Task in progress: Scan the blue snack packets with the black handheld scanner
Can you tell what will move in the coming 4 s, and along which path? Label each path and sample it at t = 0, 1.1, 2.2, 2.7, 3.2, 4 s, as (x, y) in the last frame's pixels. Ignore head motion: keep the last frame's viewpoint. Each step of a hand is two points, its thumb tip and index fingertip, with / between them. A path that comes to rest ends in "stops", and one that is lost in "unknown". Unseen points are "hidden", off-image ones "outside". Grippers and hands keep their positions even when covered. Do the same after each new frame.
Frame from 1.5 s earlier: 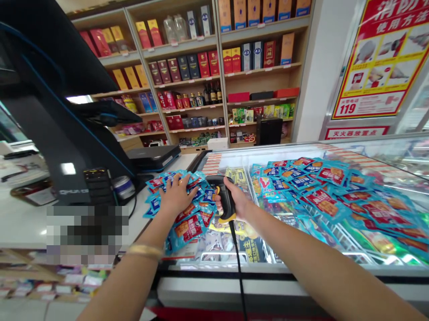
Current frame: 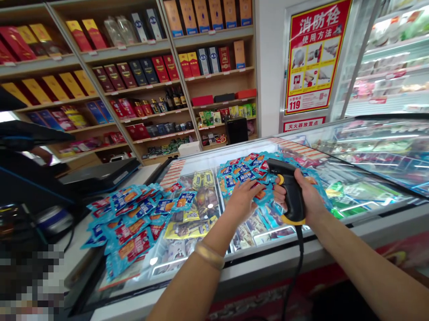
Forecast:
black handheld barcode scanner: (290, 189) (281, 202) (196, 202) (226, 196) (276, 198) (283, 200)
blue snack packet: (260, 188) (243, 186) hidden hidden hidden hidden
blue snack packet: hidden hidden hidden hidden (252, 197) (235, 186)
left hand: (255, 203)/(265, 188) (245, 189)/(246, 188) (152, 202)/(147, 191) (221, 200)/(221, 203) (256, 203)/(251, 202) (234, 181)/(236, 188)
right hand: (293, 168)/(281, 182) (276, 180)/(269, 195) (195, 185)/(189, 200) (227, 176)/(220, 191) (276, 178)/(270, 191) (284, 179)/(275, 193)

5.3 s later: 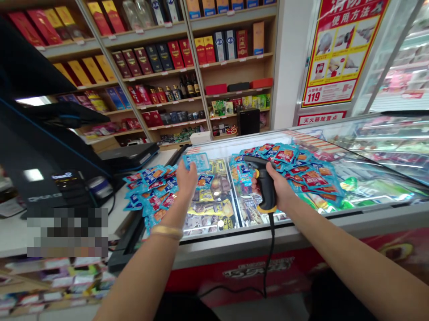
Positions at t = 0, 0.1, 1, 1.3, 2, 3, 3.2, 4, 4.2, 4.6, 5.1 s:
black handheld barcode scanner: (264, 181) (247, 180) (232, 182) (288, 172) (306, 177) (300, 187) (300, 187) (233, 175) (223, 177) (226, 178) (270, 156)
blue snack packet: (196, 163) (175, 164) hidden hidden hidden hidden hidden hidden hidden hidden hidden
blue snack packet: hidden hidden hidden hidden (269, 190) (259, 171) (259, 171) (169, 172) hidden hidden hidden
left hand: (192, 163)/(195, 162) (174, 165)/(175, 161) (189, 177)/(188, 168) (253, 186)/(255, 171) (260, 197)/(275, 185) (257, 175)/(255, 179) (256, 175)/(254, 180) (180, 176)/(179, 169) (183, 182)/(178, 174) (183, 175)/(175, 165) (234, 168)/(229, 155)
right hand: (265, 163)/(257, 175) (247, 161)/(240, 174) (235, 164)/(226, 177) (291, 155)/(279, 167) (312, 160)/(297, 169) (296, 166)/(286, 181) (295, 166)/(285, 180) (233, 158)/(225, 171) (223, 161)/(216, 173) (228, 161)/(220, 172) (275, 141)/(264, 152)

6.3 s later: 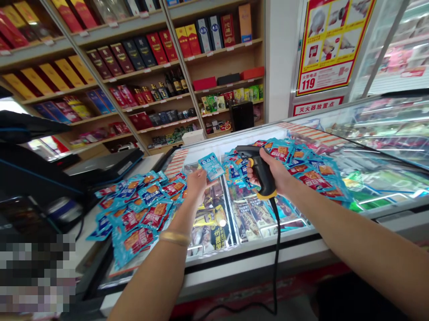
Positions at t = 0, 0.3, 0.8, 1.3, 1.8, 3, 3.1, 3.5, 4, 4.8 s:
black handheld barcode scanner: (261, 169) (258, 179) (258, 182) (210, 181) (204, 184) (267, 164) (265, 165) (263, 172) (262, 175) (200, 191)
left hand: (209, 168)/(207, 173) (211, 170)/(210, 176) (209, 171)/(213, 176) (162, 173)/(165, 168) (167, 181)/(172, 178) (222, 160)/(224, 165) unknown
right hand: (260, 150)/(251, 163) (249, 159)/(245, 173) (247, 160)/(246, 177) (209, 163)/(202, 177) (204, 166)/(197, 178) (264, 144)/(257, 156) (261, 146)/(255, 159) (254, 153)/(250, 168) (251, 152)/(246, 169) (196, 170)/(189, 187)

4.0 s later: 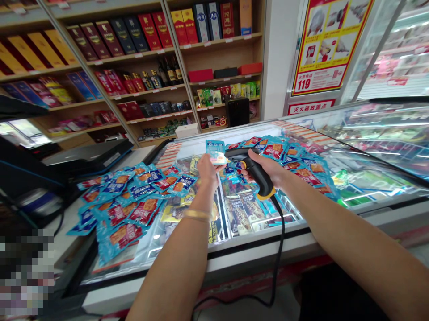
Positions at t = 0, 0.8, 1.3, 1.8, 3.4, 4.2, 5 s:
black handheld barcode scanner: (257, 171) (193, 186) (237, 162) (257, 151) (244, 175) (237, 177) (197, 181)
blue snack packet: hidden hidden hidden (244, 169) hidden (187, 161) hidden
left hand: (210, 155)/(212, 156) (154, 181)/(153, 172) (201, 168)/(197, 157) (244, 173)/(245, 159) unknown
right hand: (247, 148)/(241, 165) (190, 164)/(182, 181) (232, 144)/(223, 158) (261, 132)/(248, 144) (234, 155)/(227, 169) (228, 156)/(223, 172) (195, 163)/(188, 175)

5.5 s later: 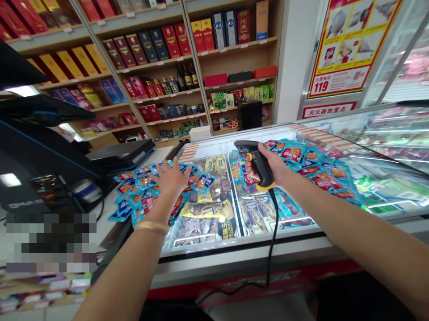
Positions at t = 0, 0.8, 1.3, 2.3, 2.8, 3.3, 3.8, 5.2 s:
black handheld barcode scanner: (259, 162) (276, 162) (270, 173) (238, 170) (229, 175) (280, 161) (276, 165) (274, 168)
blue snack packet: hidden (248, 176) (232, 167) hidden hidden hidden hidden hidden
left hand: (193, 167)/(179, 158) (253, 180)/(248, 166) (229, 164)/(233, 166) unknown
right hand: (258, 144)/(249, 156) (276, 142)/(264, 155) (264, 151)/(256, 165) (236, 151)/(228, 164) (229, 157)/(221, 169) (281, 143)/(271, 154) (276, 145)/(266, 157) (272, 149)/(264, 161)

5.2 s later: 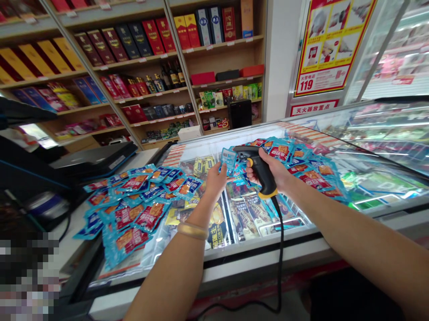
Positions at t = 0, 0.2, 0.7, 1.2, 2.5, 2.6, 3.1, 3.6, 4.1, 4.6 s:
black handheld barcode scanner: (261, 169) (258, 168) (193, 179) (208, 179) (273, 157) (271, 159) (263, 169) (263, 172) (261, 171) (238, 171)
blue snack packet: hidden hidden hidden hidden (235, 166) (230, 164) (223, 164) (224, 163) (226, 162) hidden
right hand: (259, 148)/(251, 162) (256, 149)/(247, 162) (197, 161)/(188, 174) (209, 160)/(199, 174) (277, 137)/(264, 149) (272, 139)/(261, 152) (260, 149)/(252, 162) (256, 151)/(251, 164) (257, 149)/(250, 164) (234, 151)/(227, 164)

